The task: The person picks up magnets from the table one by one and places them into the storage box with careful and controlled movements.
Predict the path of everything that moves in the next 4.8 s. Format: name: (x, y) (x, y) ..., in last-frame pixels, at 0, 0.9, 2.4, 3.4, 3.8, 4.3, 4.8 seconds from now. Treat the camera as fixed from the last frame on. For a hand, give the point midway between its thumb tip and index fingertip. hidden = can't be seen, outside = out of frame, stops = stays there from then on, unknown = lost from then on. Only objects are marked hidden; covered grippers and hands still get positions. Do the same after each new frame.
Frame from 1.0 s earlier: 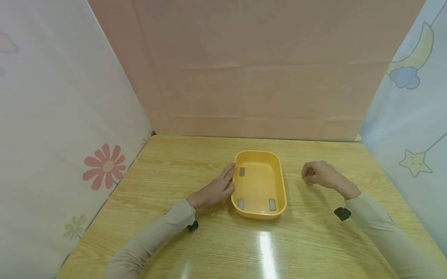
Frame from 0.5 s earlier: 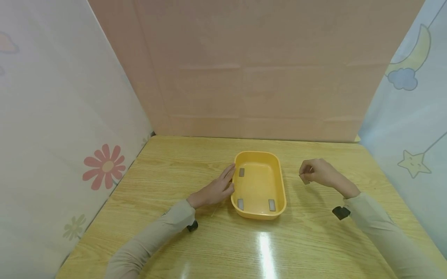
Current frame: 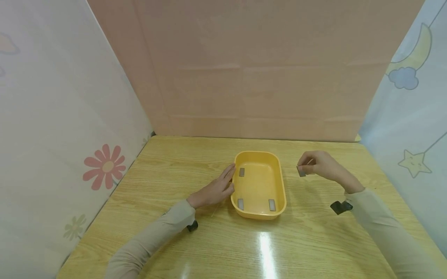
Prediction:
small gray rectangular magnet: (302, 171) (287, 167) (269, 168) (267, 170) (267, 171) (266, 170) hidden
right hand: (304, 170) (291, 165) (271, 165) stops

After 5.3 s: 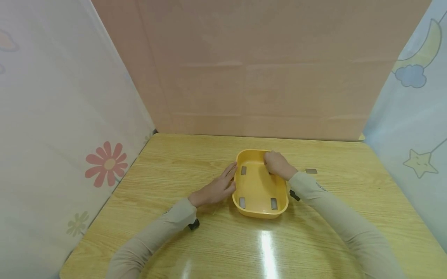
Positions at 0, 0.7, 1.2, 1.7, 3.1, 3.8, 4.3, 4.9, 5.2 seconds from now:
right hand: (275, 166) (274, 167) (273, 169) (271, 166) (275, 164) (278, 163) (279, 163) (281, 163) (284, 162)

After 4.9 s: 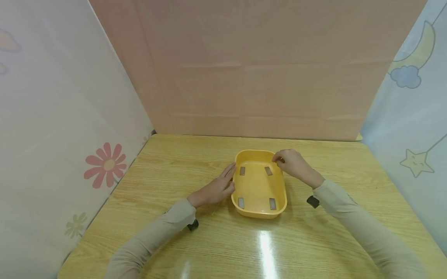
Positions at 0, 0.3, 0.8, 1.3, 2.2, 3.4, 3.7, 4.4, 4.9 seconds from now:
right hand: (280, 163) (283, 162) (288, 164) (297, 166) (305, 168) (311, 171) (311, 172) (313, 176) (313, 176)

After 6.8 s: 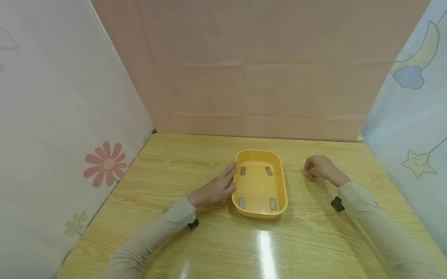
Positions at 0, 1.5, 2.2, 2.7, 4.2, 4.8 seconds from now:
small gray rectangular magnet: (306, 174) (302, 172) (300, 168) (296, 168) (282, 165) (273, 171)
right hand: (310, 174) (304, 170) (302, 167) (299, 166) (285, 163) (277, 168)

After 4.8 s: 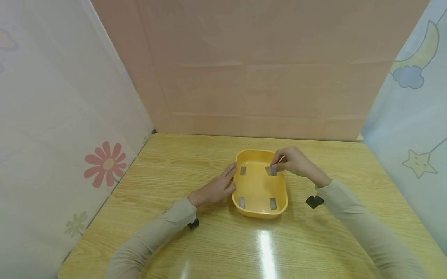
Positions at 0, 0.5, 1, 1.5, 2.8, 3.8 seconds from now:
small gray rectangular magnet: (273, 170) (268, 174) (266, 176) (264, 179) (261, 183) (259, 184)
right hand: (278, 168) (273, 173) (269, 173) (267, 175) (264, 181) (263, 182)

